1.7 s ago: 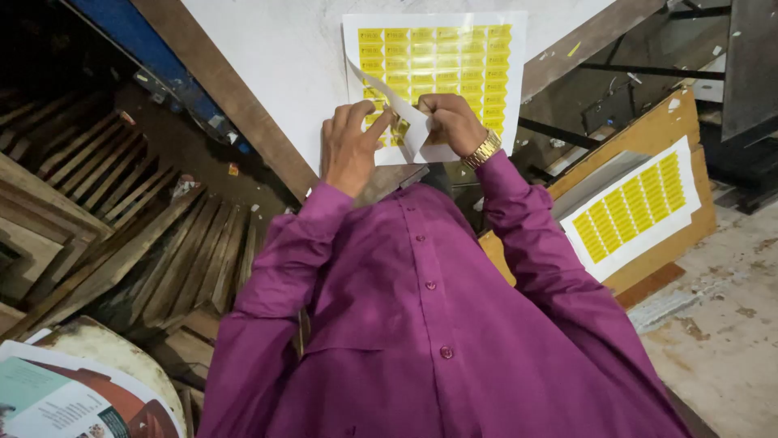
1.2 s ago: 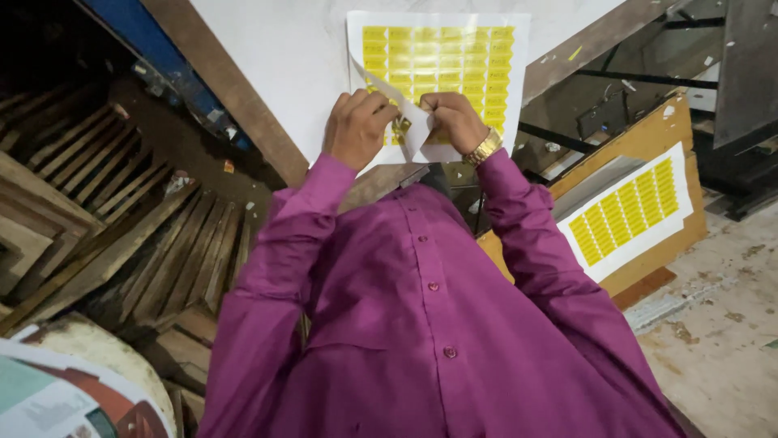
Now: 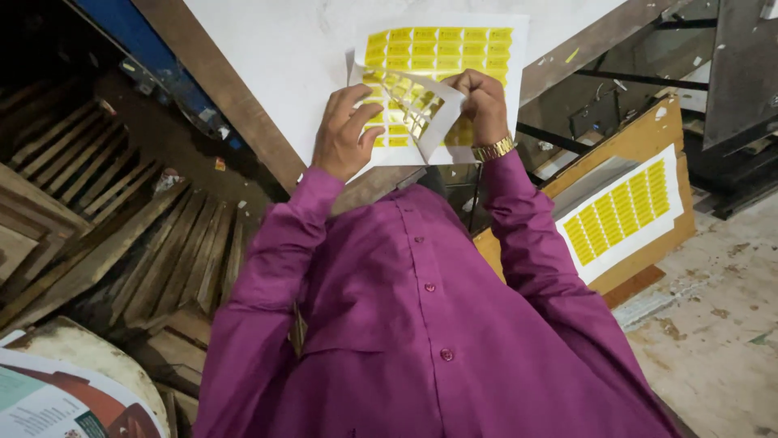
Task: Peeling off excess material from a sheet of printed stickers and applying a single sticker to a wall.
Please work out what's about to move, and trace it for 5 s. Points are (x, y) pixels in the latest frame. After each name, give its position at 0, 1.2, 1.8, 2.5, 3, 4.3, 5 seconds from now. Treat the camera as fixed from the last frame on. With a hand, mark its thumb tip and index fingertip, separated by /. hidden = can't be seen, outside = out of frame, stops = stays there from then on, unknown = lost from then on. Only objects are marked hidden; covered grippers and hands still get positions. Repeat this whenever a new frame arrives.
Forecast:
sheet of yellow stickers: (435, 85) (434, 99) (432, 98) (423, 98) (418, 95) (422, 98) (420, 101)
white sticker waste lattice: (421, 102) (426, 98) (427, 94) (433, 93) (424, 85) (404, 99) (415, 103)
left hand: (379, 130)/(379, 108) (380, 138)/(362, 71) (385, 124)/(365, 70) (375, 124)/(351, 71) (370, 120)/(373, 68) (377, 122)/(381, 79) (380, 125)/(380, 82)
right hand: (469, 101)/(468, 102) (484, 89)/(486, 87) (487, 83)/(486, 81) (506, 86)/(502, 85) (495, 91)/(496, 88) (397, 61)/(406, 50) (413, 64)/(413, 47)

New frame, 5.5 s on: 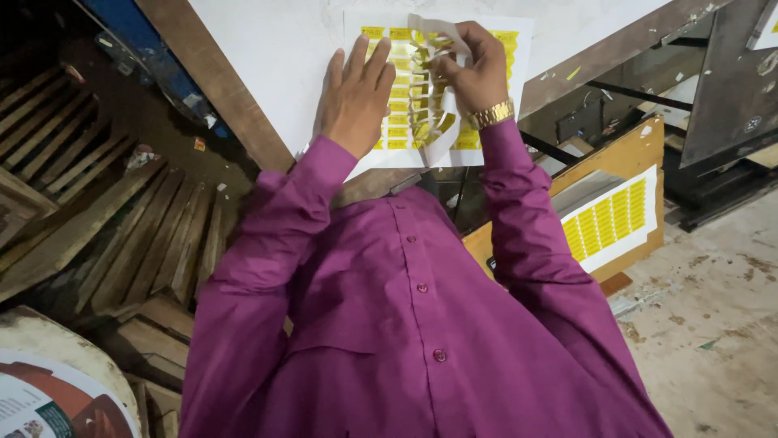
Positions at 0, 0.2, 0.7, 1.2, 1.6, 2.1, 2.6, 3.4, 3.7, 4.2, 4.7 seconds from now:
sheet of yellow stickers: (435, 89) (435, 91) (435, 90) (427, 93) (427, 98) (427, 100) (426, 99) (422, 104) (424, 106) stops
white sticker waste lattice: (432, 92) (419, 94) (420, 97) (412, 103) (414, 107) (412, 106) (413, 108) (408, 114) (411, 115) (414, 116) (419, 118)
left hand: (383, 107)/(388, 65) (394, 73)/(393, 25) (393, 70)/(401, 26) (393, 56)/(404, 32) (395, 60)/(404, 38) (394, 57)/(402, 37) (394, 58)/(403, 40) (391, 56)/(403, 40) (396, 51)/(405, 40) (397, 52)/(405, 47) (405, 59)/(404, 29)
right hand: (442, 61)/(441, 41) (432, 76)/(436, 22) (433, 75)/(433, 66) (428, 77)/(428, 71) (435, 70)/(439, 56) (435, 69)/(441, 71) (438, 68)/(443, 70) (433, 76)/(438, 77) (434, 77)/(439, 78) (436, 76)/(441, 78) (442, 78)/(447, 80)

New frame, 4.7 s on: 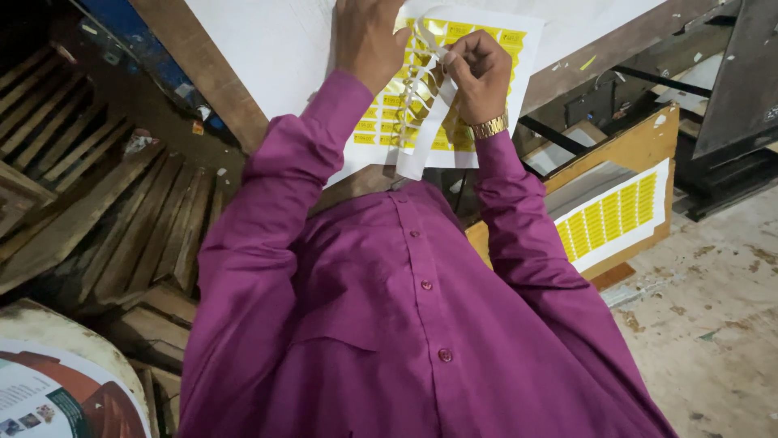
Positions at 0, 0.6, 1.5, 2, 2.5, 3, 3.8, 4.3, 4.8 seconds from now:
sheet of yellow stickers: (435, 85) (435, 84) (432, 64) (429, 61) (427, 65) (432, 63) (437, 64) (436, 69) (445, 71)
white sticker waste lattice: (424, 97) (428, 96) (450, 74) (448, 70) (446, 72) (451, 71) (456, 70) (461, 72) (462, 80)
left hand: (411, 32)/outside (405, 70)/(397, 41) (393, 116)/(394, 82) (394, 112)/(405, 58) (394, 114)/(399, 49) (393, 104)/(404, 26) (402, 106)/(407, 22) (403, 110)/(411, 13) (407, 111)/(412, 29)
right hand: (449, 53)/(455, 57) (421, 166)/(469, 102) (487, 96)/(492, 83) (487, 100)/(492, 95) (491, 113)/(497, 105) (492, 120)/(496, 114) (492, 118)/(498, 114) (506, 114)/(512, 112) (509, 114)/(515, 111)

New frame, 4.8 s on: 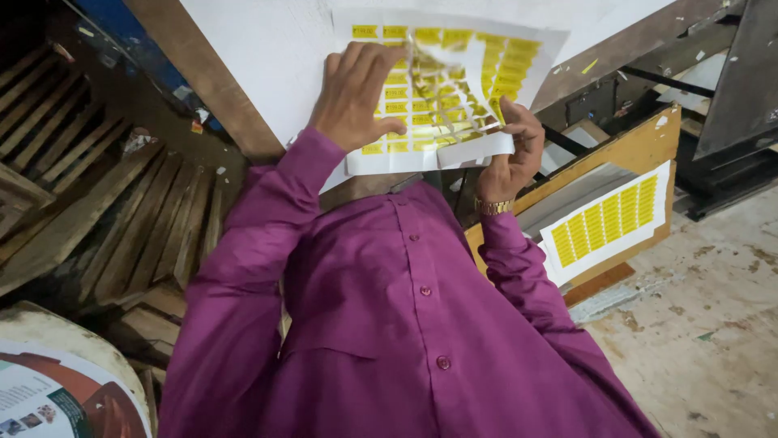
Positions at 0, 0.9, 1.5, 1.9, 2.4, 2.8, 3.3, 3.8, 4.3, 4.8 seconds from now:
sheet of yellow stickers: (438, 91) (424, 76) (423, 71) (422, 73) (421, 77) (417, 81) (412, 84) (417, 93) (417, 105) (419, 108)
white sticker waste lattice: (455, 100) (454, 83) (430, 81) (430, 85) (423, 83) (438, 86) (445, 89) (444, 106) (432, 125) (428, 130)
left hand: (402, 130)/(404, 53) (397, 129)/(408, 103) (406, 153)/(416, 145) (405, 155)/(417, 146) (402, 154)/(418, 143) (405, 157)/(415, 138) (407, 145)/(402, 119) (408, 133)/(425, 80) (387, 110)/(398, 60) (407, 56)/(415, 42)
right hand: (502, 131)/(508, 128) (500, 143)/(498, 122) (460, 113)/(458, 57) (439, 144)/(489, 81) (457, 118)/(509, 57) (480, 109)/(513, 57) (472, 124)/(491, 87) (462, 94)/(504, 24) (440, 63)/(445, 66) (434, 74)/(440, 73)

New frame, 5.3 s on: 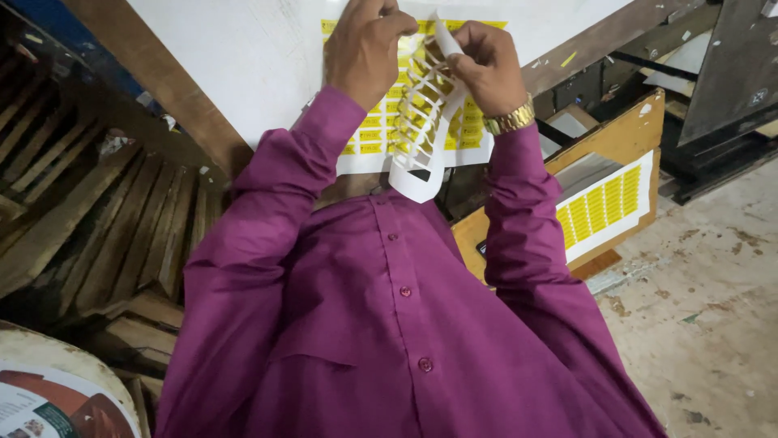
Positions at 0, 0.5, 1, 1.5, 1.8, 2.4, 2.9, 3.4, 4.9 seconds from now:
sheet of yellow stickers: (411, 89) (414, 84) (408, 82) (409, 81) (406, 83) (403, 81) (402, 80) (404, 75) (407, 72)
white sticker waste lattice: (427, 109) (437, 108) (439, 104) (418, 115) (435, 108) (448, 97) (428, 104) (438, 106) (434, 92)
left hand: (397, 34)/(410, 28) (413, 64)/(410, 28) (413, 75)/(408, 26) (411, 77)/(410, 27) (401, 78)/(410, 35) (404, 85)/(407, 44) (409, 87)/(407, 42) (394, 104)/(400, 80) (395, 93)/(395, 86)
right hand: (451, 56)/(452, 56) (483, 67)/(471, 59) (487, 52)/(474, 48) (446, 84)/(445, 73) (466, 82)/(459, 80) (496, 51)/(471, 28) (447, 106)/(442, 54) (436, 128)/(448, 74) (432, 104)/(449, 57)

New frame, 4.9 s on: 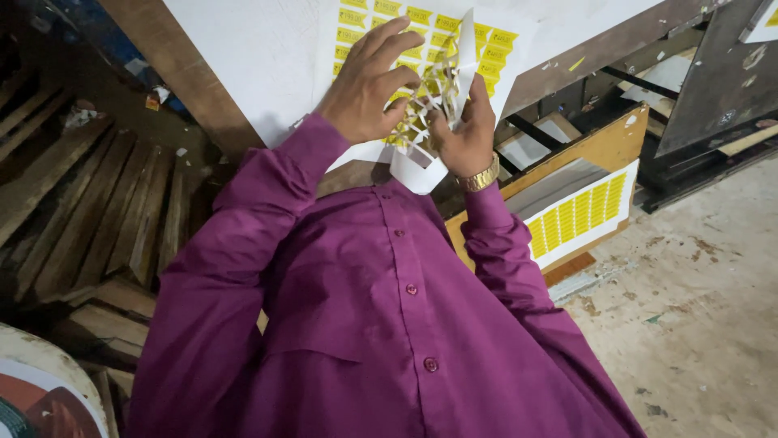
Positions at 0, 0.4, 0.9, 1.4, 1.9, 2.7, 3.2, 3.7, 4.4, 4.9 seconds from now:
white sticker waste lattice: (438, 103) (430, 100) (437, 101) (442, 105) (445, 105) (456, 103) (456, 107) (448, 106) (462, 98) (456, 109)
left hand: (402, 101)/(403, 94) (403, 98)/(398, 96) (400, 98)/(402, 89) (403, 110)/(396, 93) (396, 121)/(398, 91) (393, 129)/(391, 116) (406, 155)/(390, 125) (418, 103)/(411, 96) (423, 85)/(417, 79) (418, 85)/(434, 31)
right hand: (435, 114)/(456, 71) (418, 107)/(460, 65) (426, 109)/(461, 73) (441, 120)/(471, 79) (452, 127)/(472, 81) (464, 121)/(479, 79) (461, 127)/(488, 77) (456, 121)/(463, 79) (466, 117)/(482, 75) (469, 123)/(490, 73)

